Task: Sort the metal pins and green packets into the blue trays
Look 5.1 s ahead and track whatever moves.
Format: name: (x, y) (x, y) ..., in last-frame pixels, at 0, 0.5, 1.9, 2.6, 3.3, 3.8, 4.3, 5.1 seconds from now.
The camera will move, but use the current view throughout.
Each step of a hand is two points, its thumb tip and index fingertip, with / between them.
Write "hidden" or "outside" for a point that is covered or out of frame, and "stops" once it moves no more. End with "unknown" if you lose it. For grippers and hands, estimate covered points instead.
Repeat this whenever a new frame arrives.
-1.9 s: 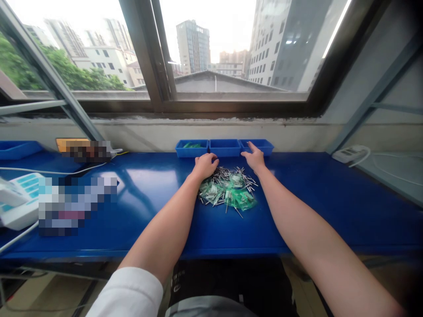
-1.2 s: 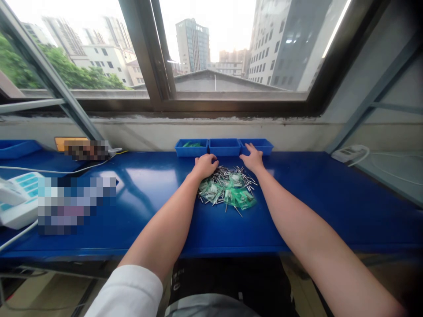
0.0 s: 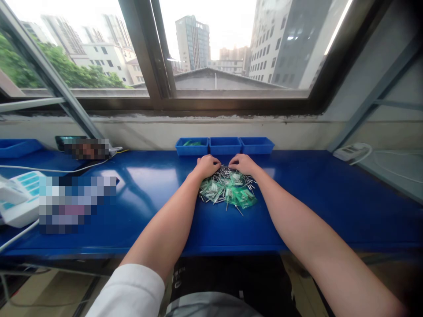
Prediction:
thin metal pin: hidden (225, 166) (224, 157) (246, 145) hidden hidden hidden hidden
thin metal pin: hidden hidden hidden hidden hidden hidden (223, 165) (225, 156)
left hand: (220, 164)/(221, 165) (219, 164)/(220, 165) (221, 154)/(219, 162) (218, 155)/(218, 159) (217, 159)/(218, 161) (220, 166)/(220, 167) (220, 163)/(220, 167) (222, 156)/(222, 162)
right hand: (230, 166)/(229, 167) (230, 167)/(228, 167) (228, 159)/(228, 156) (246, 152)/(249, 141) (246, 153)/(249, 141) (226, 166)/(225, 166) (227, 166)/(225, 167) (229, 157)/(228, 157)

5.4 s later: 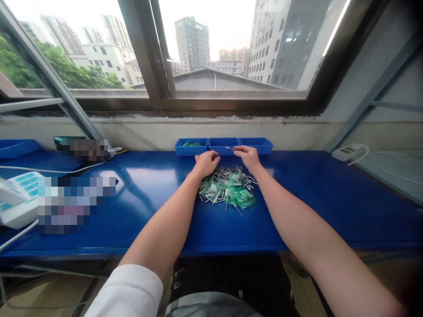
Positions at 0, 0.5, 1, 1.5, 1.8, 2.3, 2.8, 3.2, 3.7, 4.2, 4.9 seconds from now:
thin metal pin: hidden hidden hidden hidden hidden hidden hidden hidden (222, 159) (224, 158) (238, 145)
left hand: (219, 157)/(219, 157) (219, 166)/(219, 167) (219, 166)/(218, 168) (218, 167)/(219, 169) (218, 169)/(219, 170) (218, 170)/(219, 171) (219, 169)/(220, 171) (219, 168)/(220, 171) (221, 160)/(222, 163) (222, 158)/(223, 160) (220, 155)/(218, 152)
right hand: (235, 151)/(233, 149) (242, 154)/(250, 140) (240, 153)/(241, 144) (239, 154)/(238, 148) (239, 155)/(237, 149) (237, 155)/(236, 150) (236, 156)/(235, 151) (236, 157)/(234, 152) (225, 163)/(222, 162) (225, 160)/(224, 162) (239, 150)/(240, 145)

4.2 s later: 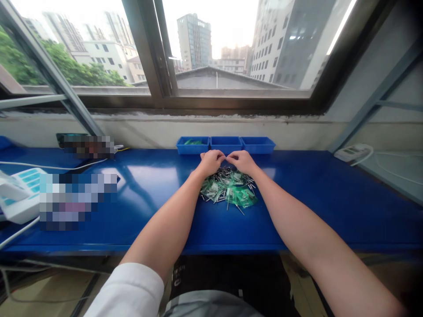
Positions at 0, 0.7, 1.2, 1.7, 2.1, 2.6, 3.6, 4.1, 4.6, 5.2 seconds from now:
thin metal pin: (226, 157) (240, 144) hidden hidden hidden hidden hidden hidden hidden hidden
left hand: (223, 156)/(225, 159) (222, 154)/(219, 151) (221, 158)/(220, 157) (225, 166)/(225, 167) (225, 165)/(224, 166) (226, 161)/(225, 161) (222, 158)/(225, 159) (226, 160)/(225, 160) (223, 152)/(226, 152) (224, 148)/(225, 142)
right hand: (227, 159)/(226, 161) (241, 149)/(242, 144) (241, 154)/(250, 139) (229, 162)/(230, 158) (228, 168)/(226, 168) (228, 163)/(225, 162) (228, 158)/(228, 158) (230, 158)/(229, 157) (233, 157)/(232, 155) (229, 164)/(228, 160)

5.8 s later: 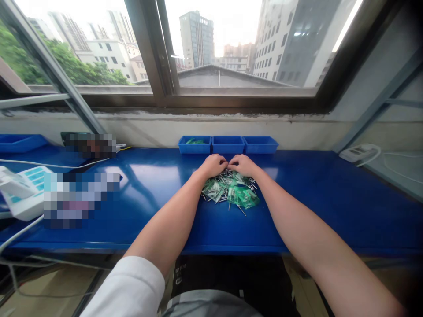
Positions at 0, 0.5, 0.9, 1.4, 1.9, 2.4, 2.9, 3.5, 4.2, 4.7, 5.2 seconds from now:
thin metal pin: hidden (229, 156) (229, 155) (229, 156) (230, 156) (230, 156) (236, 147) hidden hidden hidden hidden
left hand: (227, 163)/(228, 165) (228, 159)/(230, 161) (227, 157)/(229, 160) (226, 157)/(228, 158) (227, 157)/(228, 159) (227, 158)/(228, 160) (224, 158)/(223, 155) (221, 159)/(220, 158) (223, 161)/(221, 160) (224, 162)/(221, 162) (230, 160)/(230, 161)
right hand: (228, 167)/(228, 168) (230, 157)/(229, 161) (229, 156)/(230, 157) (229, 155)/(231, 156) (229, 154)/(233, 155) (233, 153)/(233, 155) (241, 149)/(239, 149) (252, 149)/(253, 142) (232, 164)/(233, 164) (232, 165)/(233, 166) (234, 154)/(235, 158)

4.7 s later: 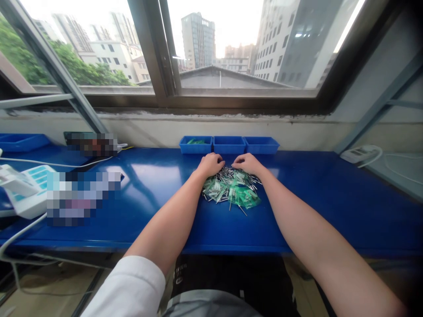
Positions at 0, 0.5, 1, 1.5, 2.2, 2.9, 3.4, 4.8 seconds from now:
thin metal pin: hidden (233, 157) (232, 157) (230, 155) (241, 146) hidden hidden hidden
left hand: (225, 162)/(222, 162) (231, 161)/(231, 162) (230, 159)/(229, 160) (227, 158)/(228, 161) (224, 159)/(223, 155) (222, 161)/(222, 159) (223, 162)/(222, 160) (233, 162)/(230, 159)
right hand: (233, 166)/(234, 166) (235, 154)/(236, 159) (236, 152)/(238, 161) (234, 156)/(233, 155) (246, 150)/(244, 145) (250, 153)/(258, 137) (245, 154)/(249, 142) (229, 156)/(231, 158)

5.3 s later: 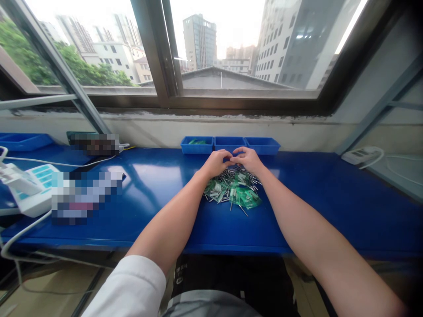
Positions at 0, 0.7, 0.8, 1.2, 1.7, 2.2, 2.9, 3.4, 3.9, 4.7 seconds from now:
pile of metal pins and green packets: (233, 188) (233, 188) (233, 188) (233, 188) (233, 188) (233, 188) (227, 185) (228, 177) (228, 168) (228, 169)
thin metal pin: (232, 157) (230, 156) (230, 156) (231, 156) (242, 143) hidden hidden hidden hidden hidden
left hand: (234, 163)/(234, 160) (225, 156)/(225, 161) (225, 156)/(225, 161) (226, 156)/(226, 161) (226, 152)/(227, 152) (226, 153)/(226, 154) (208, 197)/(203, 162) (224, 193)/(218, 161) (226, 180)/(222, 155) (227, 156)/(224, 158)
right hand: (231, 159)/(234, 154) (234, 155)/(235, 156) (235, 155)/(235, 155) (236, 157)/(234, 155) (247, 148)/(246, 143) (247, 153)/(256, 138) (251, 215)/(246, 170) (233, 195)/(235, 161) (230, 181)/(232, 154) (238, 150)/(235, 156)

